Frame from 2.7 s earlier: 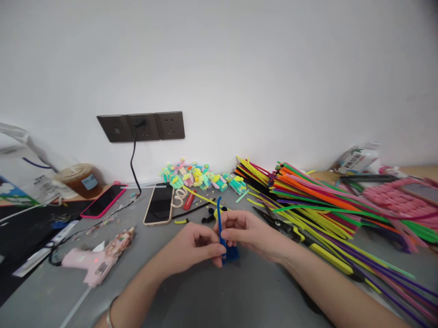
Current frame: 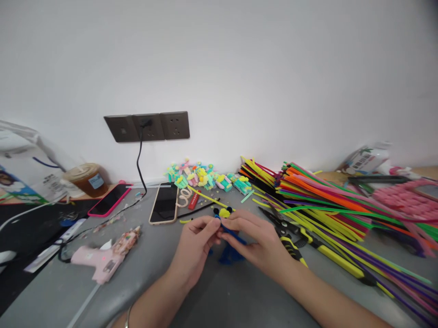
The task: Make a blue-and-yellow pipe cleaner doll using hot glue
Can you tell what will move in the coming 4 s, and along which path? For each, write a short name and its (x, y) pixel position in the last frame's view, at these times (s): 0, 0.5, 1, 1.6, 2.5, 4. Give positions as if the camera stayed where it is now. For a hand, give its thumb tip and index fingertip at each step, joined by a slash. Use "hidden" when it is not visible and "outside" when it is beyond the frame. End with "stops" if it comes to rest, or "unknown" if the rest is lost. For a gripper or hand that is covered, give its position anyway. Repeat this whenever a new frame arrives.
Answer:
blue pipe cleaner piece: (229, 231) (231, 232) (232, 228) (236, 230) (232, 227) (221, 223)
left hand: (223, 219)/(222, 229) (230, 234)/(226, 229) (223, 220)/(220, 228) (245, 243)/(241, 250) (232, 228)/(225, 240) (225, 220)/(221, 233)
right hand: (223, 232)/(221, 233) (228, 231)/(233, 233) (226, 228)/(229, 226) (227, 237)/(236, 238) (230, 222)/(230, 227) (228, 238)/(222, 233)

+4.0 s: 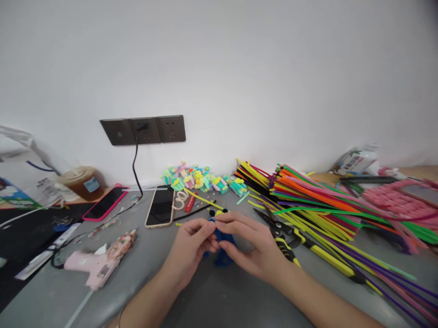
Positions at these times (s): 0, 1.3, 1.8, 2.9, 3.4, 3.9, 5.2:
blue pipe cleaner piece: (215, 225) (219, 231) (207, 214) (203, 223) (208, 225) stops
long yellow pipe cleaner: (207, 201) (207, 201) (207, 201) (207, 201) (215, 206) (214, 208) (219, 205)
left hand: (219, 222)/(215, 234) (216, 228)/(218, 231) (200, 213)/(202, 216) (198, 219)/(201, 214) (188, 215)/(191, 213) (196, 224)/(205, 221) (197, 223)/(203, 219)
right hand: (222, 240)/(215, 234) (222, 225)/(221, 229) (242, 198)/(235, 208) (239, 204)/(236, 204) (239, 215)/(231, 210) (243, 212)/(231, 205) (281, 181)/(263, 179)

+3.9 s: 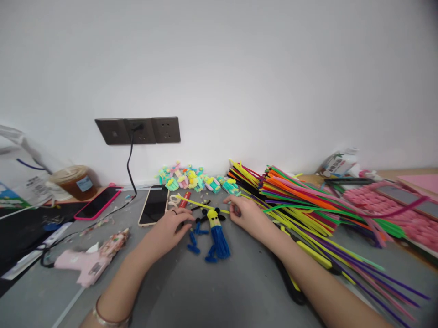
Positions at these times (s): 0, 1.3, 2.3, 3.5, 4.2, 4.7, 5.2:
long yellow pipe cleaner: (206, 207) (235, 213) stops
black and yellow pliers: (281, 255) (281, 255) (281, 255) (281, 255) (273, 242) (305, 271) (285, 257)
short pale yellow pipe cleaner piece: hidden hidden hidden (220, 218) (203, 211) (192, 204) (201, 208)
left hand: (189, 223)/(197, 220) (190, 222)/(196, 218) (191, 221)/(196, 218) (207, 231)/(211, 216) (201, 218)/(206, 216) (196, 211)/(199, 217) (202, 215)/(211, 223)
right hand: (234, 211)/(223, 205) (267, 181)/(251, 179) (269, 198)/(267, 206) (227, 215)/(227, 216) (271, 252)/(282, 260) (319, 304)/(318, 325) (294, 289)/(281, 265)

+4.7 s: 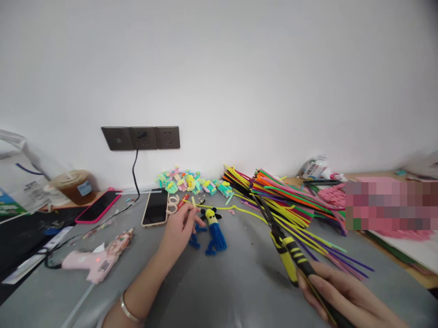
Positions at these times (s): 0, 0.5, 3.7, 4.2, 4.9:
black and yellow pliers: (285, 248) (271, 239) hidden hidden (273, 250)
short pale yellow pipe cleaner piece: (194, 203) (202, 206) (221, 232) (220, 232) (219, 222)
left hand: (198, 209)/(199, 215) (203, 211)/(210, 219) (220, 235)/(213, 251) (223, 229)/(225, 243) (214, 225)/(221, 224)
right hand: (296, 272)/(297, 292) (279, 266)/(270, 251) unknown

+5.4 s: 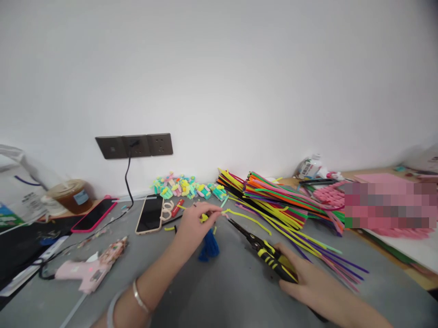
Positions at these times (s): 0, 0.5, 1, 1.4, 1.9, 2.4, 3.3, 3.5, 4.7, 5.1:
black and yellow pliers: (266, 252) (267, 252) (269, 254) (268, 255) (267, 255) (258, 248) (242, 237) (243, 237) (250, 268) (252, 274)
short pale yellow pipe cleaner piece: (223, 212) hidden hidden hidden hidden (202, 209) (202, 208) (205, 209) (219, 224) (222, 228)
left hand: (220, 213)/(226, 213) (216, 226)/(217, 228) (214, 219)/(212, 225) (216, 231)/(219, 232) (221, 220)/(226, 230) (208, 211)/(203, 209) (205, 208)/(202, 210) (207, 210)/(204, 211) (220, 222)/(218, 227) (225, 228)/(220, 235)

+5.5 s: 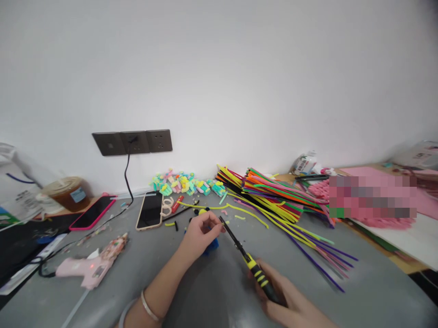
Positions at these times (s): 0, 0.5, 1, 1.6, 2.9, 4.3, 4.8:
blue pipe cleaner piece: hidden hidden hidden hidden (194, 223) (197, 206) (199, 206)
black and yellow pliers: (255, 268) (254, 270) (251, 264) (275, 249) (263, 229) stops
short pale yellow pipe cleaner piece: (222, 224) (222, 225) (224, 227) (223, 235) hidden hidden hidden
left hand: (228, 225)/(220, 229) (224, 227)/(219, 232) (222, 227)/(222, 233) (216, 222)/(223, 218) (194, 227)/(196, 222) (198, 207)/(198, 204) (199, 206)/(196, 206)
right hand: (268, 302)/(246, 261) (261, 302)/(245, 261) (259, 300)/(244, 278) (277, 272)/(264, 250) (222, 244)/(211, 245) (199, 207)/(202, 205) (200, 207)/(200, 207)

